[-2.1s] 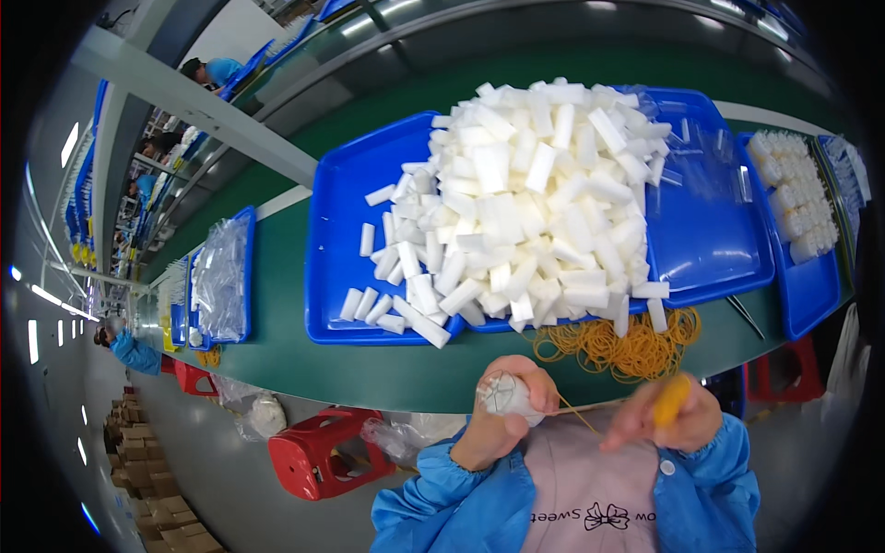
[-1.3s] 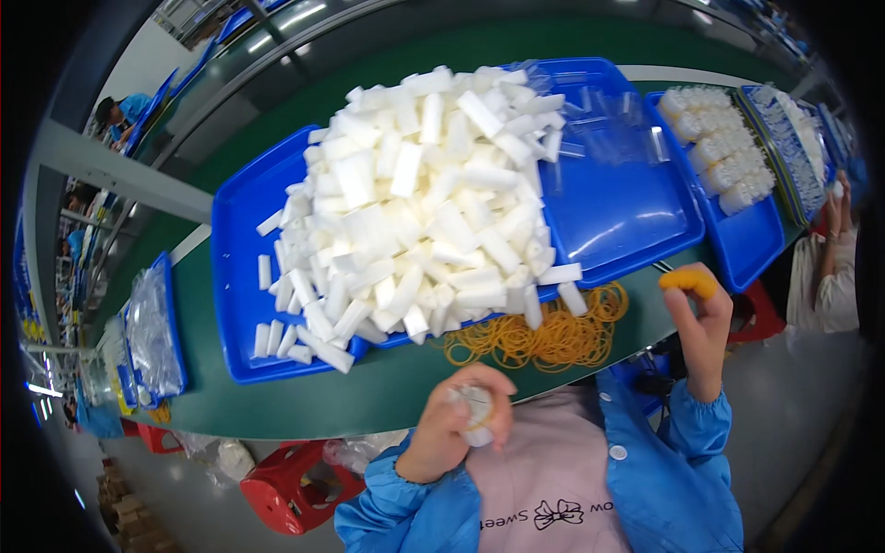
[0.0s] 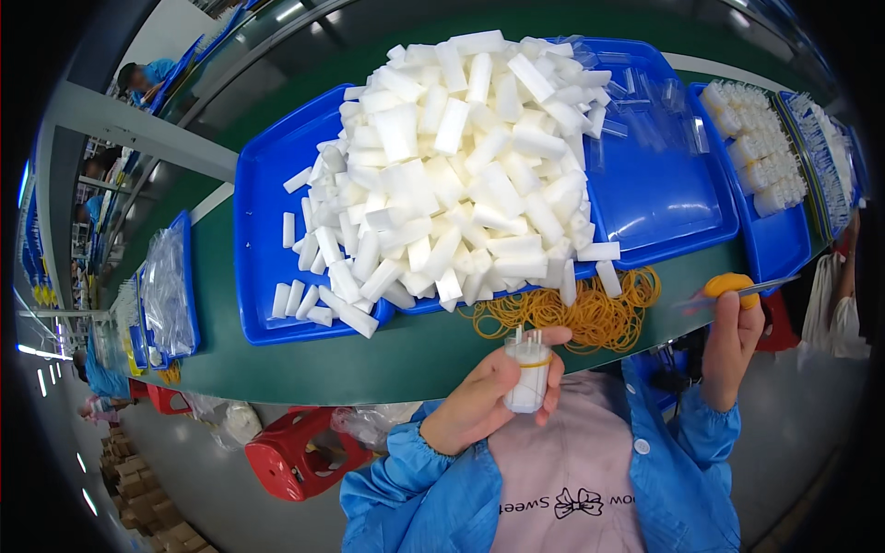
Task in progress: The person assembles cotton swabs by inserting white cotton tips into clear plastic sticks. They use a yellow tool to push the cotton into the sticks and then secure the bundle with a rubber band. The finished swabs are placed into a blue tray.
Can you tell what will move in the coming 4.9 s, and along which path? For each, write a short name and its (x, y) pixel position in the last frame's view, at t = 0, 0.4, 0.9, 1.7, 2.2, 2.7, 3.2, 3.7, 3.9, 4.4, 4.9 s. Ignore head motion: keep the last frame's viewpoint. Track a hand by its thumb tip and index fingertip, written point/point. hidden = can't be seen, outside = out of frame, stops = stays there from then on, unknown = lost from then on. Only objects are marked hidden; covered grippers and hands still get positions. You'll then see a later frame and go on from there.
bundle of white swabs in clear tubes: (527, 376) (537, 375) (535, 375) (538, 382) (531, 383) (528, 393) (537, 364) (588, 385) (586, 380) stops
metal tweezers: (744, 290) (632, 302) (626, 298) (616, 298) (622, 296) (595, 303) (667, 277) (707, 261) stops
left hand: (508, 361)/(562, 341) (532, 377)/(560, 333) (520, 375)/(552, 344) (524, 364)/(563, 345) (511, 386)/(566, 354) (491, 342)/(571, 371) (506, 325)/(569, 321) (576, 371)/(588, 337) (574, 377)/(594, 341) stops
right hand: (723, 290)/(705, 287) (612, 318)/(588, 319) (600, 319)/(580, 320) (603, 320)/(581, 324) (610, 316)/(584, 319) (590, 331)/(572, 338) (724, 271)/(728, 257) (592, 430)/(603, 337) (588, 421)/(599, 339) (584, 417)/(596, 331) (576, 422)/(589, 341)

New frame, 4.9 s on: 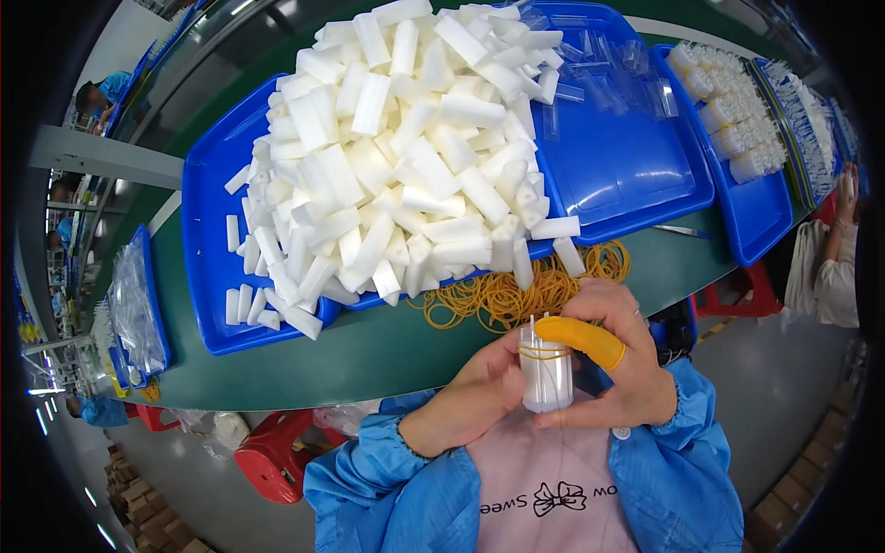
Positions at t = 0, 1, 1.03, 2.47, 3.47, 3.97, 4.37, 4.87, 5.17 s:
bundle of white swabs in clear tubes: (546, 369) (545, 372) (543, 370) (713, 249) hidden hidden hidden hidden hidden
left hand: (533, 378)/(561, 330) (531, 368)/(550, 328) (533, 372)/(550, 330) (453, 373)/(482, 329) (407, 359)/(430, 342) (383, 374)/(391, 363) (391, 376)/(396, 364) (387, 382)/(399, 369) (336, 403)/(348, 383)
right hand: (542, 416)/(548, 330) (540, 419)/(544, 332) (541, 419)/(544, 332) (722, 288)/(733, 233) unknown

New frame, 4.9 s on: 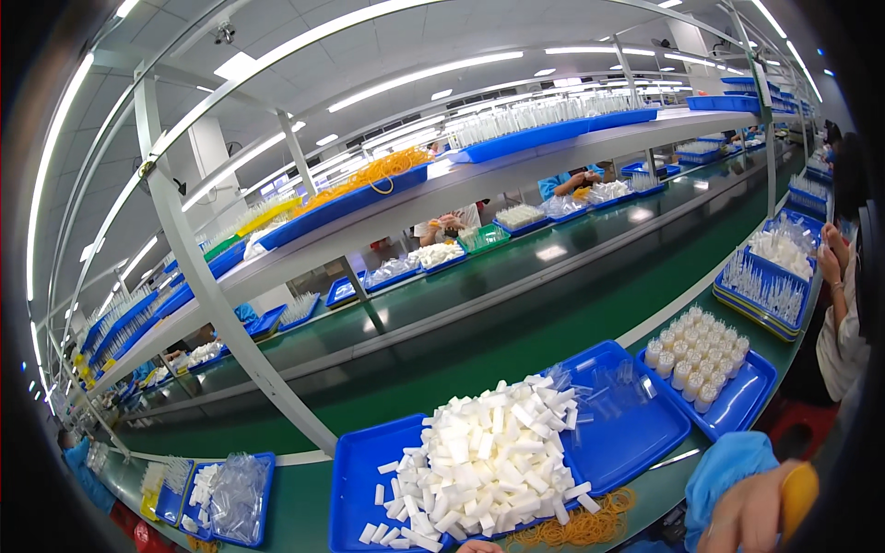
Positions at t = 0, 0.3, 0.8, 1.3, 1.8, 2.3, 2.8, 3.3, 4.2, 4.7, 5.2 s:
loose heap of white cotton tips: (404, 513) (404, 513) (404, 513) (404, 513) (422, 496) (432, 512) (470, 534) (458, 552) hidden hidden hidden
left hand: (489, 552)/(496, 548) outside/(468, 552) outside outside/(383, 540) (423, 548)/(381, 510) (444, 545)/(409, 504) outside/(463, 536) (408, 548)/(408, 531) outside/(522, 548) outside/(530, 548) (487, 539)/(499, 529)

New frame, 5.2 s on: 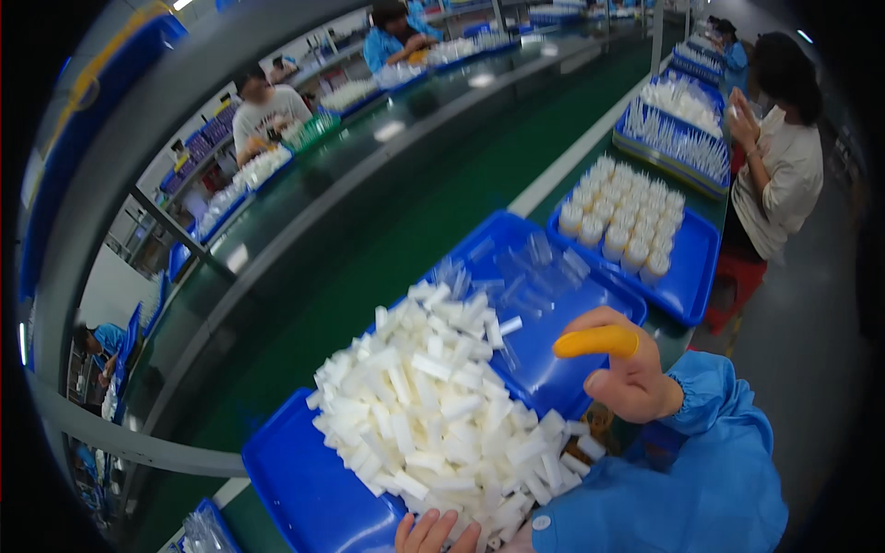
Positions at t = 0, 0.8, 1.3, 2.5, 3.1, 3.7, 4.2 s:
blue tray of clear plastic sticks: hidden outside outside (300, 530) (313, 527) (289, 551) outside
handful of white cotton tips: hidden hidden hidden (379, 501) (382, 506) (403, 512) (412, 534)
left hand: (469, 539)/(476, 530) (468, 546)/(479, 536) (376, 543)/(362, 519) outside/(264, 533) (276, 547)/(265, 533) outside outside
right hand: (584, 381)/(568, 345) outside unknown

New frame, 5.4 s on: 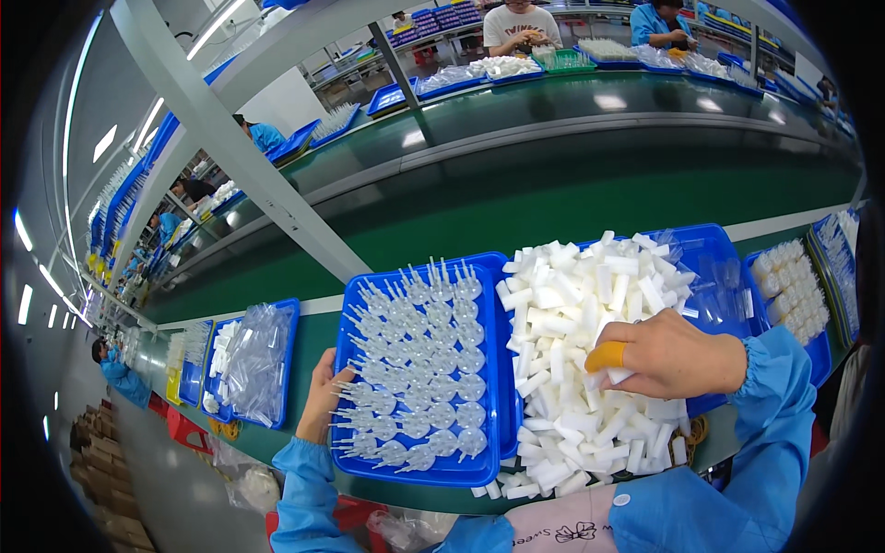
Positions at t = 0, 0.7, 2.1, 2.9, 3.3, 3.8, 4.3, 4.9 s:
blue tray of clear plastic sticks: (419, 376) (430, 358) (477, 340) stops
handful of white cotton tips: (615, 368) (644, 330) (697, 287) (704, 269) (610, 174) (605, 330) hidden hidden
white cotton tip: hidden hidden hidden (512, 234) (516, 230) (545, 256) (591, 298) hidden
white cotton tip: hidden hidden hidden (585, 213) (585, 213) (596, 251) (606, 296) hidden
left hand: (355, 368)/(353, 353) (371, 348)/(363, 345) (511, 270)/(508, 264) (533, 222)/(526, 223) (552, 214)/(541, 204) (569, 219)/(556, 215) (615, 308)/(604, 293) (625, 373)/(642, 335)
right hand: (611, 393)/(601, 371) (617, 356)/(601, 328) (687, 305)/(672, 281) (686, 289)/(671, 261) (612, 178)/(609, 179) (622, 327)/(592, 296) (728, 273)/(710, 236) unknown

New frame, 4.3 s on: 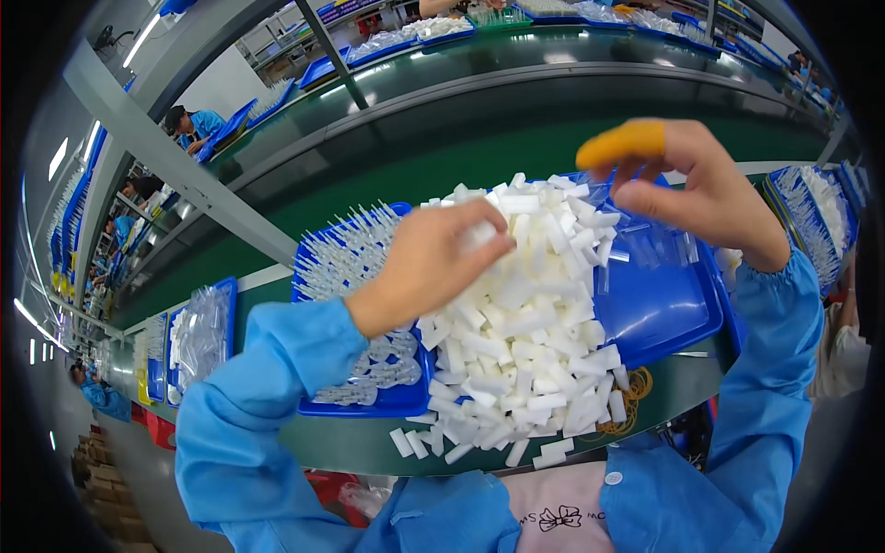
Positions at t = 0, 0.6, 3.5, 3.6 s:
left hand: (505, 246)/(493, 231) (534, 319)/(548, 276) (412, 413)/(408, 402) (412, 410)/(407, 397)

